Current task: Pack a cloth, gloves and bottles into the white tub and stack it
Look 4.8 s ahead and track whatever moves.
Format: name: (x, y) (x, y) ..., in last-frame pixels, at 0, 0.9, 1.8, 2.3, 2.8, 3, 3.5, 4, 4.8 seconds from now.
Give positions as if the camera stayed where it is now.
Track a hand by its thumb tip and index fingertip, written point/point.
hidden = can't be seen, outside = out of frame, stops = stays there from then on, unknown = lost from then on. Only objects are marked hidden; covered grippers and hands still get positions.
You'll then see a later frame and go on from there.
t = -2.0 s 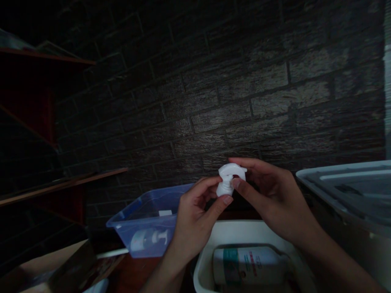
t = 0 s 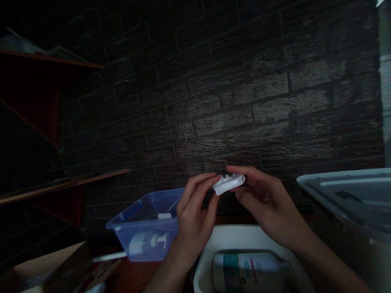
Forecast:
white trigger spray head with tube: (229, 183) (237, 181) (241, 179) (266, 166) (262, 176) (259, 187) (258, 188) (256, 194) (285, 285)
left hand: (216, 192)/(221, 179) (219, 198)/(223, 188) (220, 194)/(218, 178) (223, 191)/(230, 183) (235, 199)/(239, 198) (238, 208)/(242, 208) (237, 208)/(244, 207) (237, 209)/(245, 212) (248, 251)/(259, 260)
right hand: (235, 192)/(226, 169) (234, 208)/(227, 168) (224, 203)/(229, 165) (255, 178)/(258, 155) (250, 185)/(254, 170) (249, 192)/(257, 187) (249, 191)/(261, 190) (248, 195)/(261, 198) (253, 227)/(263, 230)

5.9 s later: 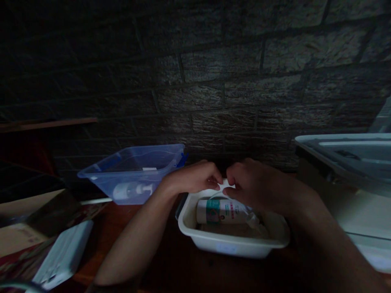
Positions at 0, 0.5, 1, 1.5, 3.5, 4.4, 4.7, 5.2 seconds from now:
clear foam pump bottle: (130, 191) (130, 191) (130, 191) (130, 191) (149, 161) (222, 120) (227, 127) (230, 134)
left hand: (220, 189)/(225, 191) (219, 188)/(219, 192) (218, 168)/(218, 175) (169, 139)/(177, 143) (139, 158)/(142, 156) (213, 115)/(225, 113) (221, 131)/(216, 106) (255, 174)/(203, 92)
right hand: (228, 187)/(233, 189) (218, 188)/(223, 195) (229, 166)/(225, 173) (192, 159)/(196, 164) (138, 148)/(145, 149) (237, 104)/(216, 115) (255, 106)/(233, 103) (259, 102)/(232, 108)

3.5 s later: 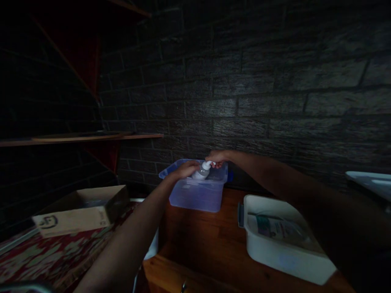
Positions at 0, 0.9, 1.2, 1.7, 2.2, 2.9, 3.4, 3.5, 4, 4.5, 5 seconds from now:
clear foam pump bottle: (202, 172) (285, 150) (291, 156) (295, 161) (297, 161) (291, 162) (295, 162) (296, 162) (297, 162) (301, 162) (293, 161)
left hand: (201, 168)/(201, 167) (290, 149)/(293, 147) (302, 160)/(290, 143) (329, 191)/(289, 136) (330, 193)/(295, 136) (300, 161)/(289, 140) (324, 176)/(298, 138) (328, 179)/(299, 138) (325, 181)/(300, 138) (305, 164)/(299, 138) (290, 155)/(286, 136)
right hand: (204, 161)/(206, 162) (311, 145)/(287, 148) (324, 148)/(299, 141) (329, 147)/(300, 144) (337, 152)/(313, 142) (316, 179)/(307, 140) (328, 170)/(307, 140) (329, 167)/(307, 140) (333, 161)/(308, 140) (345, 155)/(314, 139) (332, 160)/(306, 138)

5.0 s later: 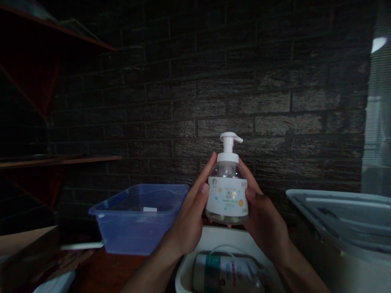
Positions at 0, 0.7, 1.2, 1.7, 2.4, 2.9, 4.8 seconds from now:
clear foam pump bottle: (228, 186) (226, 181) (224, 171) (216, 170) (211, 171) (211, 172) (216, 167)
left hand: (206, 182)/(211, 160) (234, 213)/(208, 157) (221, 193)/(207, 159) (201, 178)/(209, 165) (200, 178)/(206, 163) (205, 178)/(207, 164) (218, 187)/(209, 160)
right hand: (244, 187)/(234, 161) (243, 180)/(237, 160) (233, 189)/(243, 158) (224, 200)/(233, 162) (220, 205)/(228, 162) (214, 212)/(228, 163) (220, 202)/(233, 160)

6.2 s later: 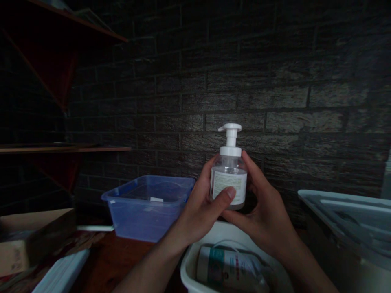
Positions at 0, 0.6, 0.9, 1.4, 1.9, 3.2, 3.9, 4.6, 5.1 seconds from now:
clear foam pump bottle: (229, 173) (227, 177) (228, 175) (229, 177) (232, 174) (228, 173) (236, 180) (231, 175) (222, 173)
left hand: (238, 189)/(227, 157) (224, 185)/(229, 164) (233, 185)/(227, 160) (230, 187)/(233, 165) (243, 193)/(233, 164) (238, 189)/(233, 170) (247, 206)/(237, 172) (241, 200)/(232, 163) (234, 189)/(226, 164)
right hand: (222, 207)/(244, 153) (226, 206)/(242, 154) (232, 198)/(237, 154) (230, 203)/(239, 153) (235, 198)/(237, 156) (238, 202)/(237, 160) (236, 188)/(236, 170) (234, 189)/(238, 161) (231, 195)/(234, 162)

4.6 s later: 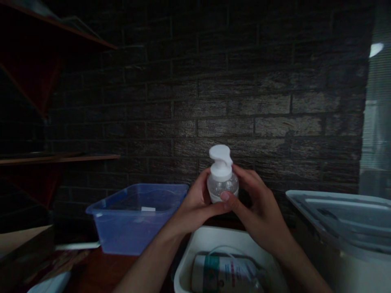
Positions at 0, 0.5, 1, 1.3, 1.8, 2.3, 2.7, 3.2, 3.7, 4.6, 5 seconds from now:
clear foam pump bottle: (222, 181) (214, 179) (225, 192) (226, 192) (226, 190) (224, 189) (222, 182) (219, 188) (219, 187) (222, 186) (223, 186)
left hand: (233, 205)/(223, 169) (226, 195)/(218, 170) (233, 207)/(226, 169) (232, 207)/(229, 171) (234, 205)/(226, 169) (232, 203)/(224, 170) (223, 185)/(216, 164) (211, 176)/(218, 169) (217, 184)/(221, 167) (211, 171)/(226, 173) (211, 171)/(227, 175)
right hand: (226, 194)/(229, 167) (223, 201)/(225, 168) (233, 201)/(226, 167) (235, 203)/(226, 166) (233, 204)/(230, 166) (233, 204)/(228, 166) (223, 198)/(229, 166) (218, 201)/(220, 172) (225, 189)/(222, 174) (233, 178)/(226, 173) (235, 178)/(226, 174)

